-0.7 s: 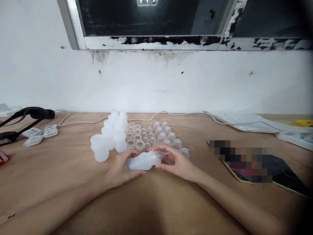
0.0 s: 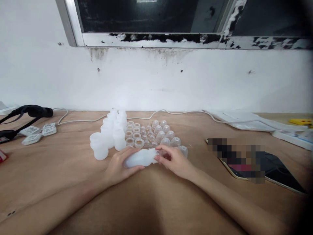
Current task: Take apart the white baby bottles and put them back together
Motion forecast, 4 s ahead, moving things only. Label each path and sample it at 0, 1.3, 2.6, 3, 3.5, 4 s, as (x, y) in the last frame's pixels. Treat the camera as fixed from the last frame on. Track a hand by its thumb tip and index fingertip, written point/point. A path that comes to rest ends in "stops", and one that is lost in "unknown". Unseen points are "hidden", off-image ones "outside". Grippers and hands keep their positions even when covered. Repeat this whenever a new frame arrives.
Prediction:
white bottle body: (139, 159) (135, 153) (136, 154) (137, 154) (141, 167) (186, 123)
clear collar with nipple: (156, 155) (150, 146) (151, 148) (152, 149) (161, 151) (190, 113)
clear dome cap: (183, 152) (191, 159) (159, 146) (160, 148) (170, 146) (192, 110)
left hand: (142, 168)/(141, 151) (138, 160)/(135, 148) (139, 161)/(138, 148) (141, 159)/(141, 151) (144, 154)/(153, 166) (148, 177)/(149, 174)
right hand: (155, 156)/(154, 156) (190, 158)/(188, 153) (159, 153)/(157, 140) (159, 154)/(155, 141) (160, 166)/(161, 132) (185, 116)/(195, 103)

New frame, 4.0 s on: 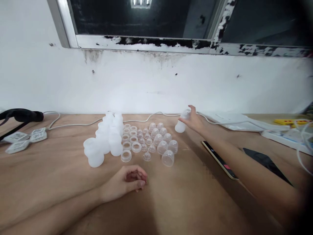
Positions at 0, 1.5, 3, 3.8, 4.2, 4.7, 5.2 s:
clear collar with nipple: (185, 115) (179, 116) stops
clear dome cap: (187, 112) (180, 112) stops
clear screw ring: (126, 155) (126, 155) (134, 159) (135, 160) (138, 158) (140, 159) (140, 157)
left hand: (146, 183)/(147, 179) (134, 196)/(144, 167) (135, 166)/(137, 151) (135, 167)/(136, 153) (141, 164)/(142, 151) stops
right hand: (181, 118)/(190, 105) (145, 186)/(141, 163) (148, 159)/(144, 148) (147, 159)/(146, 152) (142, 161)/(141, 151) (144, 158)/(142, 157) (145, 158)/(142, 159)

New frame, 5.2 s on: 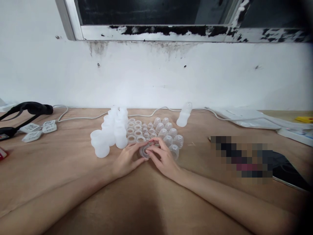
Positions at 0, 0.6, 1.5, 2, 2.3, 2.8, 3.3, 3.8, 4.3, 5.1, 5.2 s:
clear screw ring: (145, 151) (147, 151) (147, 151) (147, 153) (146, 151) (146, 152) (146, 152) (147, 153) (147, 145) (151, 145) (151, 144)
clear silicone nipple: (147, 151) (147, 152) (147, 152) (147, 154) (146, 152) (146, 154) (146, 154) (147, 154) (148, 145) (151, 145) (151, 145)
white bottle body: (100, 144) (100, 144) (100, 144) (100, 144) (100, 144) (100, 144) (100, 144) (100, 144) (100, 144) (137, 145) (137, 145)
left hand: (147, 158)/(148, 143) (145, 155)/(146, 148) (144, 153)/(144, 151) (146, 157)/(144, 155) (144, 152)/(141, 150) (144, 152)/(142, 151) (144, 154)/(140, 151) (143, 152)/(142, 151) (112, 152)/(99, 136) (141, 152)/(134, 145) (140, 151)/(133, 145)
right hand: (150, 152)/(146, 152) (148, 152)/(145, 146) (148, 152)/(143, 150) (150, 154)/(146, 156) (147, 152)/(140, 147) (147, 150)/(141, 150) (148, 151)/(141, 147) (146, 152)/(140, 146) (148, 145)/(144, 140) (154, 142)/(151, 141) (154, 142)/(151, 140)

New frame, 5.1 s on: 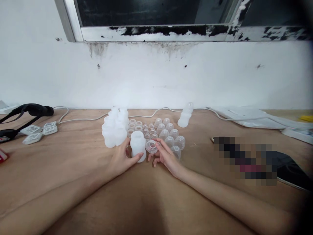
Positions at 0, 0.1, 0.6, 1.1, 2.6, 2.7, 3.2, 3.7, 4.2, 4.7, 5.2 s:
clear screw ring: (152, 146) (152, 146) (157, 144) (154, 154) (154, 150) (153, 150) (154, 151) (150, 143) (146, 140) (145, 139) (149, 145)
clear silicone nipple: (152, 147) (152, 147) (161, 144) (160, 154) (159, 149) (159, 148) (160, 150) (155, 140) (150, 136) (149, 135) (154, 143)
white bottle body: (138, 147) (138, 147) (140, 153) (134, 160) (138, 156) (138, 156) (140, 154) (138, 150) (134, 149) (135, 147) (137, 151)
clear dome cap: (176, 152) (176, 152) (176, 152) (176, 152) (176, 152) (176, 152) (175, 153) (174, 154) (151, 158) (158, 138) (159, 140)
left hand: (142, 154)/(135, 147) (141, 153)/(134, 146) (142, 155)/(143, 151) (137, 155)/(139, 166) (140, 164)/(141, 149) (140, 165)/(141, 149) (139, 161)/(142, 146) (139, 157)/(138, 143) (137, 153)/(135, 142) (136, 151)/(135, 143) (139, 157)/(140, 147)
right hand: (155, 143)/(152, 142) (155, 143)/(152, 142) (156, 152)/(157, 139) (152, 162)/(150, 148) (155, 158)/(152, 139) (153, 156)/(151, 142) (151, 149)/(153, 149) (173, 150)/(173, 141) (148, 159)/(145, 152) (164, 138)/(161, 133) (161, 141)/(160, 135)

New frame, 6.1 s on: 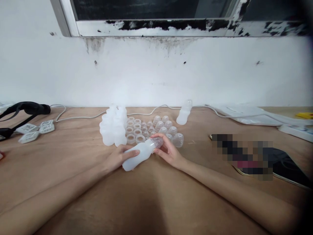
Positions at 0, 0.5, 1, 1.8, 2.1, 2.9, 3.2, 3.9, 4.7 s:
clear screw ring: (151, 145) (152, 144) (203, 111) (193, 112) stops
clear silicone nipple: (156, 142) (159, 142) (206, 106) hidden hidden (197, 108) stops
white bottle body: (136, 155) (139, 153) (195, 121) (188, 122) stops
clear dome cap: (157, 142) (159, 142) (206, 106) hidden hidden (197, 108) stops
clear screw ring: (140, 138) (140, 138) (140, 138) (140, 138) (140, 138) (140, 138) (140, 138) (141, 147) (140, 147)
clear silicone nipple: hidden hidden (156, 141) (156, 141) (156, 141) (156, 141) (156, 141) (149, 145) (151, 143)
left hand: (140, 150)/(140, 160) (142, 159)/(144, 148) (140, 158)/(142, 143) (139, 160)/(145, 147) (140, 161)/(146, 149) (142, 172)/(145, 150) (141, 172)/(145, 151) (144, 153)/(144, 141) (144, 154)/(140, 142)
right hand: (154, 150)/(153, 138) (152, 155)/(152, 138) (196, 114)/(207, 100) (186, 114)/(194, 103) (184, 109)/(195, 95) (148, 168)/(145, 151) (150, 166)/(145, 152) (150, 143)/(148, 144) (149, 145)/(149, 139)

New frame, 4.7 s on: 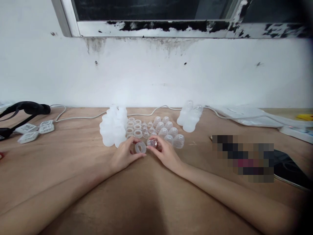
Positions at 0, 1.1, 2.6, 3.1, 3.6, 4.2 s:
clear silicone nipple: (152, 144) (143, 147) (145, 149) (145, 151) stops
left hand: (145, 155)/(140, 143) (144, 154)/(141, 141) (142, 148)/(141, 147) stops
right hand: (150, 146)/(149, 140) (149, 153)/(144, 153) (147, 149)/(142, 145) (148, 147)/(144, 146) stops

